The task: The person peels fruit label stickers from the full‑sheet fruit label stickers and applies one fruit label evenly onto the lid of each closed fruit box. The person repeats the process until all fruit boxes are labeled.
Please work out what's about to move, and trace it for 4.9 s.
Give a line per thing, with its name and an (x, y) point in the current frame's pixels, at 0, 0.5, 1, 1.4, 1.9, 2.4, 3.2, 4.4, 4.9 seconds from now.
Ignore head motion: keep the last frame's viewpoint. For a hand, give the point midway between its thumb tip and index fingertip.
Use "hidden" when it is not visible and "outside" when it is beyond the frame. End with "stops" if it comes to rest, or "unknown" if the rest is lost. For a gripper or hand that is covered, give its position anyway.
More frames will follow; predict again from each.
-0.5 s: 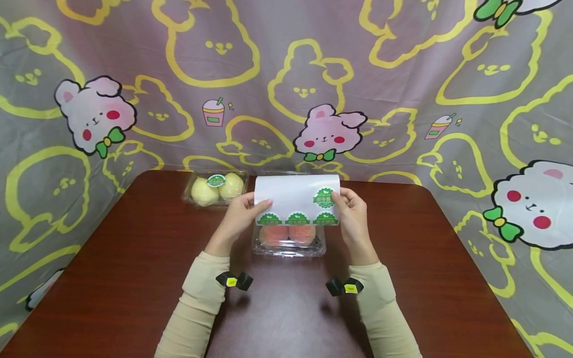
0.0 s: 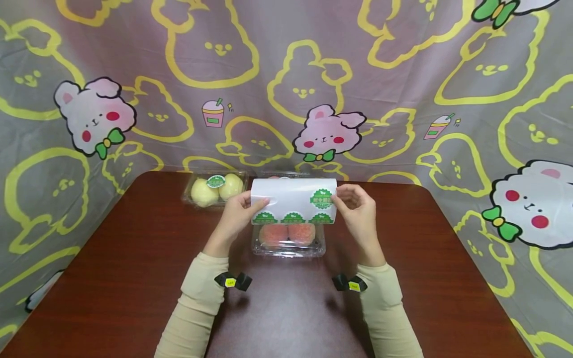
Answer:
white sheet of green stickers: (293, 200) (290, 197) (287, 195) (285, 193) (286, 191) (287, 190) (288, 201) (279, 204) (275, 206)
round green fruit label: (321, 200) (322, 202) (319, 204) (317, 203) (316, 201) (317, 200) (313, 201) (306, 207) (304, 210)
left hand: (266, 200) (267, 200) (266, 198) (264, 197) (264, 196) (264, 196) (263, 194) (255, 191) (252, 191)
right hand: (335, 193) (330, 198) (327, 200) (324, 198) (325, 196) (325, 194) (324, 199) (318, 207) (316, 209)

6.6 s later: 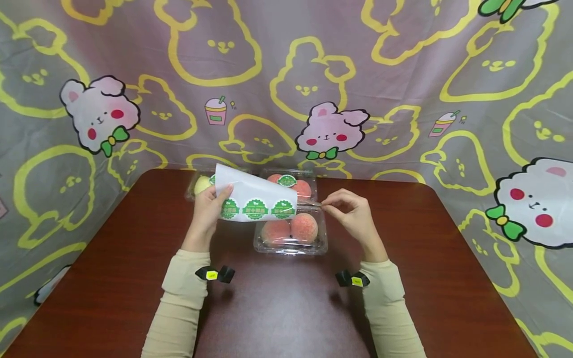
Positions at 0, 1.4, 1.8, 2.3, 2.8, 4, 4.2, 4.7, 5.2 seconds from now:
white sheet of green stickers: (253, 196) (209, 224) (213, 231) stops
round green fruit label: (312, 205) (310, 207) (310, 207) (310, 208) (312, 209) (308, 211) (308, 211) (305, 212) (301, 215)
left hand: (232, 188) (189, 216) (192, 225) (192, 227) (184, 220) (237, 210) (247, 209) (274, 209) (288, 212)
right hand: (323, 207) (320, 209) (320, 209) (319, 210) (321, 210) (316, 210) (317, 210) (312, 211) (309, 214)

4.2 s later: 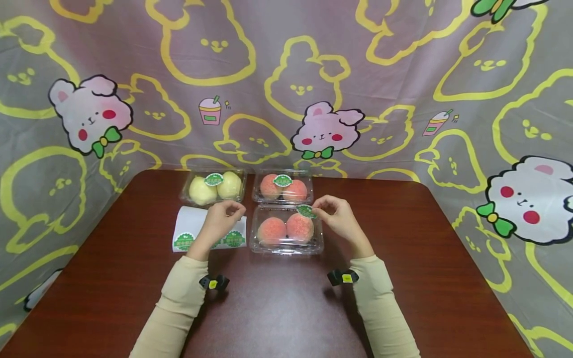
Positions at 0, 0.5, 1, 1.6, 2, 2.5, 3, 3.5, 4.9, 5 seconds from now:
round green fruit label: (304, 211) (301, 212) (297, 215) (297, 214) (299, 215) (295, 211) (293, 218) (291, 220) stops
left hand: (243, 210) (270, 209) (284, 212) (287, 216) (289, 217) (284, 214) (283, 220) (282, 222) stops
right hand: (312, 210) (308, 211) (305, 214) (305, 210) (309, 207) (310, 211) (314, 212) (320, 217) (319, 226) (320, 226)

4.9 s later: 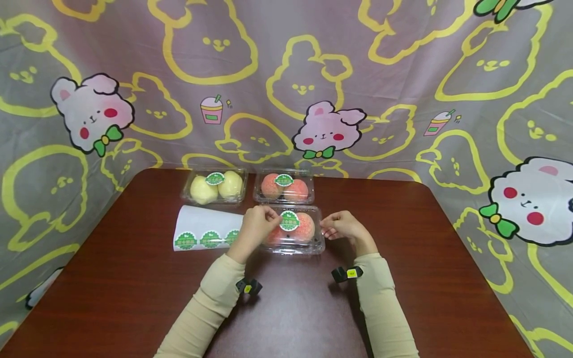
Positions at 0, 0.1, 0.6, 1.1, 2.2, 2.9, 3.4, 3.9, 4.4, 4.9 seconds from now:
left hand: (279, 220) (279, 220) (279, 221) (278, 221) (297, 230) (292, 231) (286, 233) (279, 231) (269, 225) (253, 220)

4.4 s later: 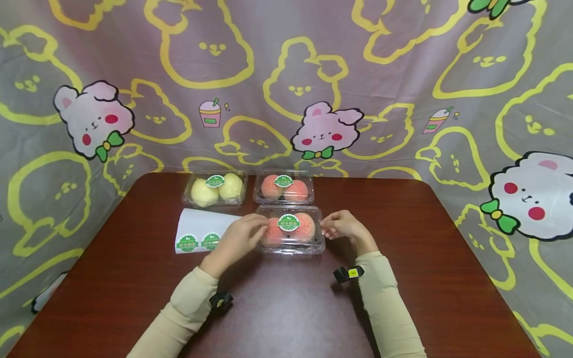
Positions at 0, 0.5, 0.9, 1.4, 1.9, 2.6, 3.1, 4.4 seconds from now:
round green fruit label: (288, 223) (288, 223) (288, 223) (288, 223) (290, 224) (299, 223) (313, 223) (330, 222)
clear plastic box of peaches: (288, 231) (288, 231) (288, 231) (288, 231) (289, 231) (299, 231) (312, 231) (329, 230)
left hand: (268, 226) (253, 221) (249, 225) (252, 229) (255, 230) (264, 232) (279, 231) (297, 239)
right hand: (321, 227) (321, 228) (322, 231) (322, 233) (323, 234) (332, 233) (345, 231) (363, 234)

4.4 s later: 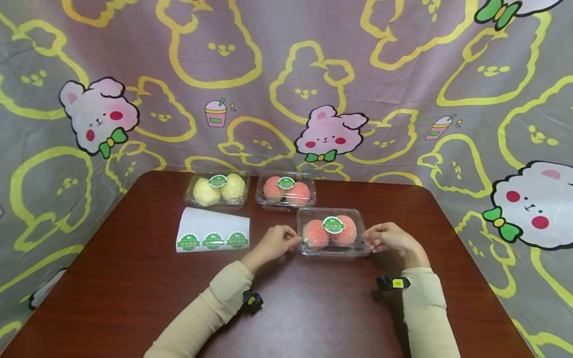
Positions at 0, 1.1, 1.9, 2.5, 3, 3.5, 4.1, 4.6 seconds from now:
round green fruit label: (333, 225) (354, 220) (354, 218) (355, 212) (355, 205) (354, 201) (352, 192) (352, 190)
clear plastic box of peaches: (332, 233) (352, 228) (352, 226) (352, 219) (353, 213) (352, 208) (351, 201) (350, 198)
left hand: (299, 241) (320, 236) (322, 241) (323, 232) (325, 225) (325, 220) (325, 212) (326, 210)
right hand: (365, 238) (386, 236) (386, 241) (386, 233) (384, 226) (383, 220) (381, 210) (380, 207)

